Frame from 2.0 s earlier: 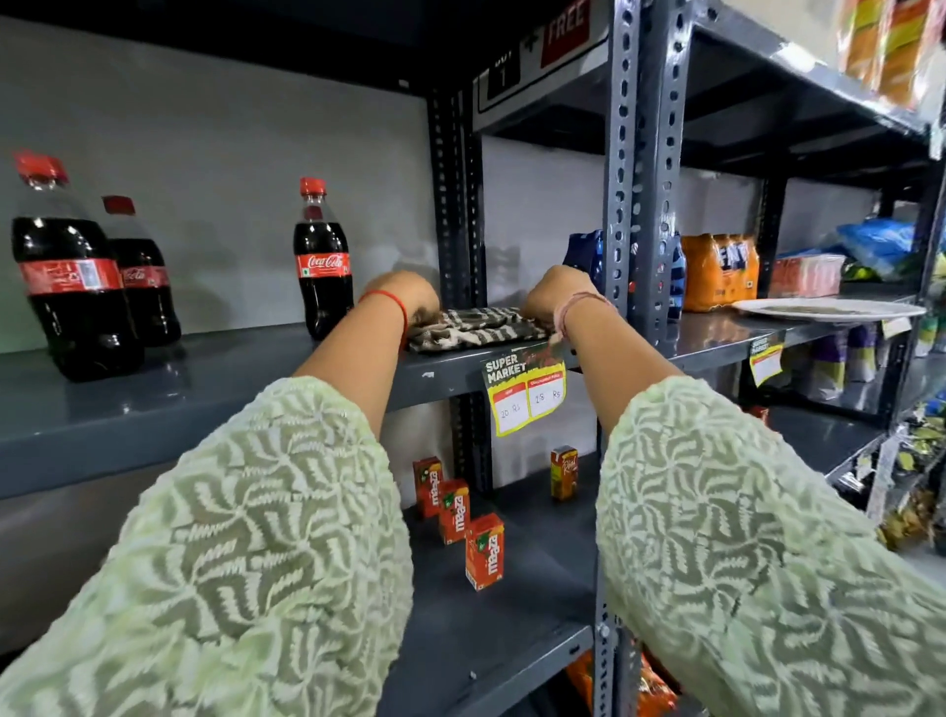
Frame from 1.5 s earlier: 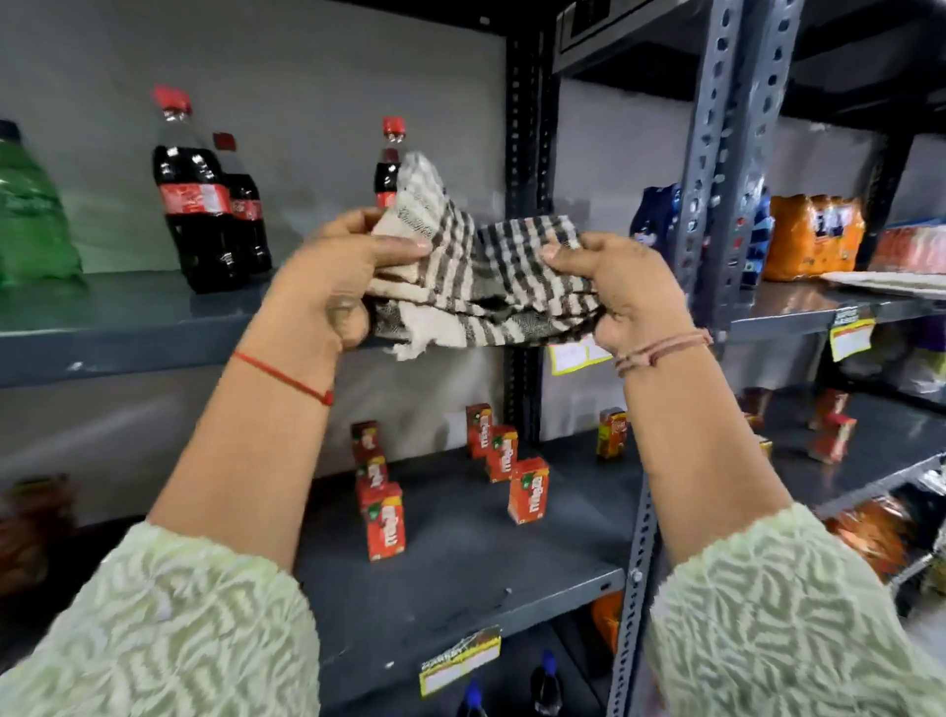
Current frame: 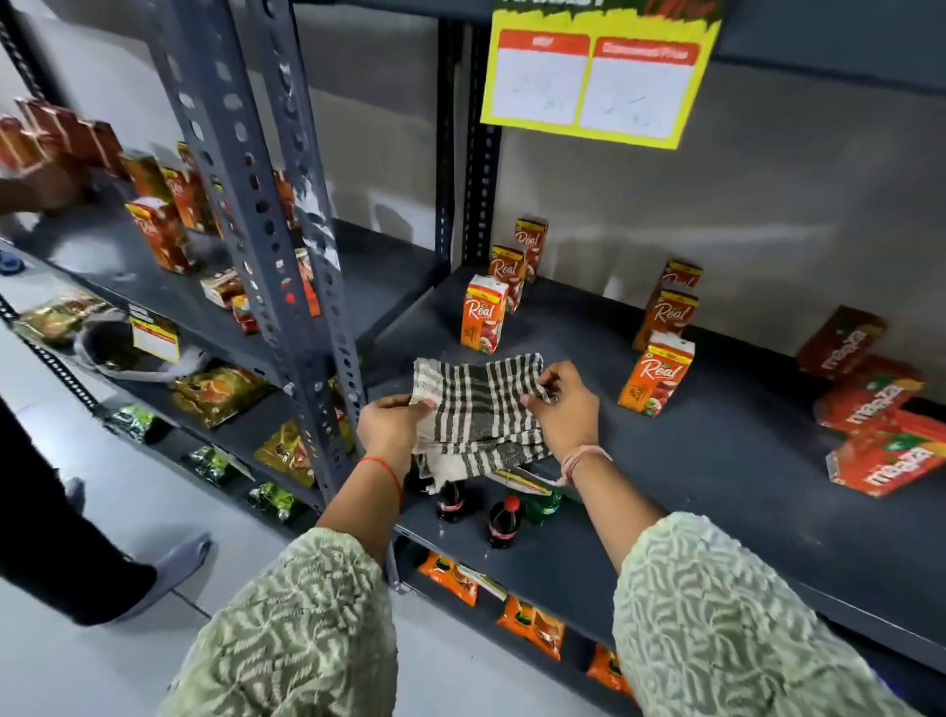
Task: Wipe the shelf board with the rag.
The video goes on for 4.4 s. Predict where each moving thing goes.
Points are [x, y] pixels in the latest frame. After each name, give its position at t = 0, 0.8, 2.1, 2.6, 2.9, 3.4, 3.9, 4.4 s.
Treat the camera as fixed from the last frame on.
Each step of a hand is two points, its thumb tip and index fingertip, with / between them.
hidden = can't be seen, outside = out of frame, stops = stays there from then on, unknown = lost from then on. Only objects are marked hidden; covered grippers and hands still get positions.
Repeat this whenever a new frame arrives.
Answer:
black and white checked rag: [477, 414] [485, 406] [498, 390] [569, 427] [660, 470] [779, 520] [918, 591] outside
left hand: [439, 403]/[423, 398] [393, 440]/[406, 390] [422, 426]/[414, 398] [505, 425]/[486, 417] [520, 432]/[497, 425] [599, 477]/[580, 440] [703, 525]/[668, 488] [846, 590]/[791, 549]
right hand: [526, 401]/[540, 386] [470, 397]/[470, 375] [436, 394]/[449, 366] [528, 423]/[529, 397] [611, 461]/[616, 439] [727, 502]/[730, 481] [853, 558]/[853, 541] [916, 586]/[907, 556]

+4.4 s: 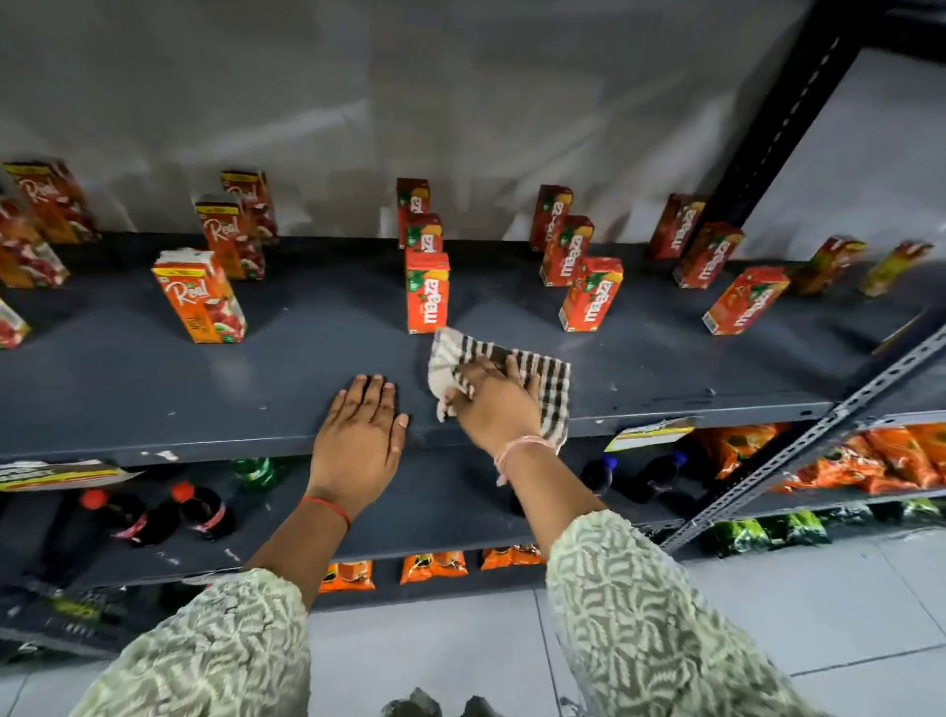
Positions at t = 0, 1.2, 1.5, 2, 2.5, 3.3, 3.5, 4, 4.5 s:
black and white checked rag: [500, 381] [692, 386] [696, 366] [750, 388] [794, 383] [796, 393] [772, 394] [708, 381] [657, 286]
left hand: [398, 418]/[380, 404] [592, 401]/[567, 365] [584, 403]/[560, 382] [643, 400]/[619, 364] [686, 397]/[647, 383] [701, 401]/[661, 369] [687, 405]/[663, 368] [610, 398]/[595, 360] [585, 363]/[544, 357]
right hand: [454, 388]/[459, 367] [647, 379]/[644, 361] [647, 352]/[649, 334] [696, 374]/[711, 363] [730, 369]/[765, 357] [769, 392]/[764, 386] [763, 411]/[751, 408] [678, 370]/[672, 357] [636, 268]/[636, 262]

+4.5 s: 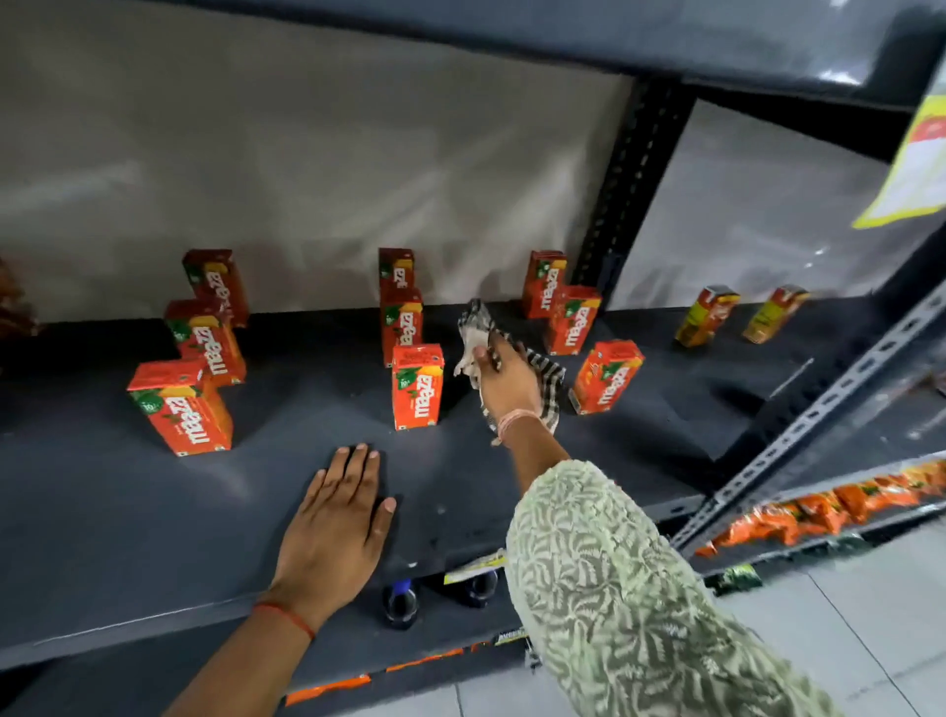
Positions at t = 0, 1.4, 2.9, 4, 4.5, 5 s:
black and white checked rag: [507, 364] [512, 493] [325, 345] [78, 601] [50, 432] [132, 358]
left hand: [391, 487]/[366, 467] [357, 495]/[354, 447] [83, 539]/[110, 505] outside outside outside
right hand: [478, 346]/[486, 335] [479, 520]/[477, 482] [263, 329]/[287, 306] outside outside/[40, 391] [23, 358]/[100, 346]

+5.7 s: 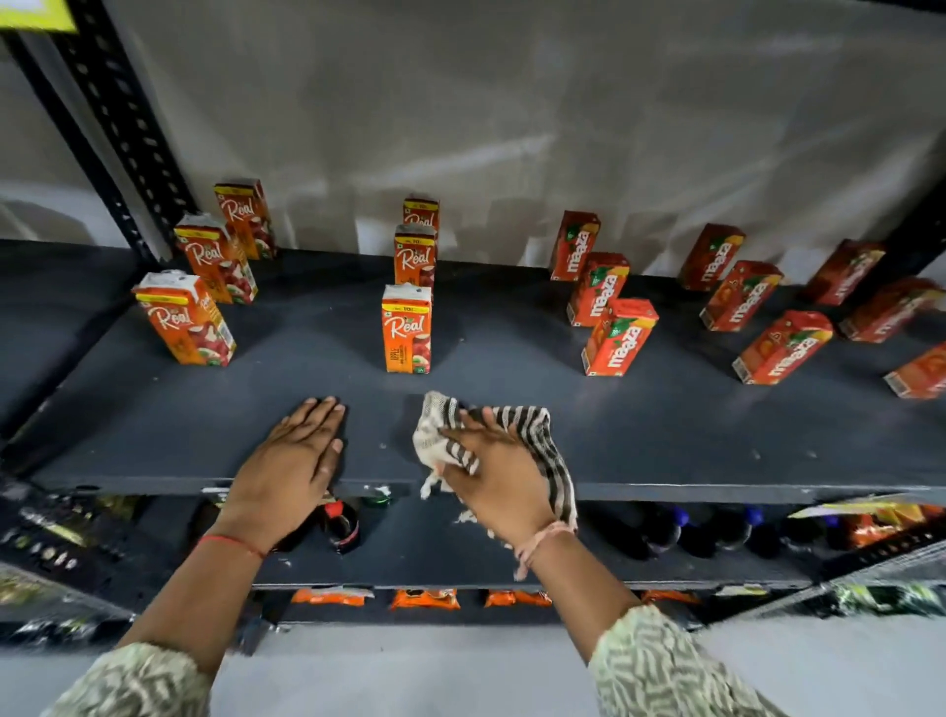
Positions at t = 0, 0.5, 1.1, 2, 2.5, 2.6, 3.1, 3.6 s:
black and white checked rag: [494, 451] [301, 389] [345, 295] [220, 432] [151, 418] [148, 421] [287, 462] [471, 468]
left hand: [336, 438]/[336, 397] [156, 457]/[160, 425] [148, 439]/[165, 433] [97, 490]/[105, 474] [4, 514]/[17, 472] [18, 516]/[17, 472] [86, 500]/[81, 465] [338, 459]/[336, 450]
right hand: [443, 452]/[433, 417] [253, 372]/[285, 353] [285, 279]/[322, 266] [149, 446]/[161, 406] [53, 452]/[81, 401] [50, 458]/[74, 409] [230, 495]/[217, 443] [439, 500]/[418, 451]

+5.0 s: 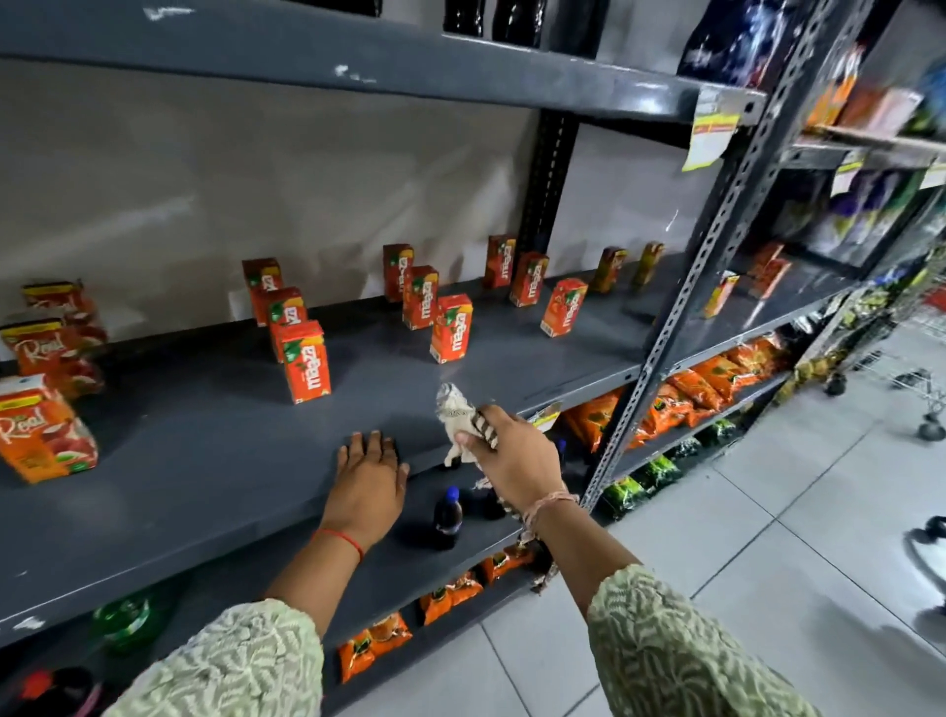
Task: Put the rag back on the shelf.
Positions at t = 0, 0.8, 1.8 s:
black and white checked rag: [469, 427] [733, 143] [674, 72]
left hand: [398, 459]/[386, 429] [749, 140]/[742, 148] [648, 31]/[625, 40]
right hand: [458, 425]/[477, 412] [720, 191]/[721, 147] [700, 17]/[690, 38]

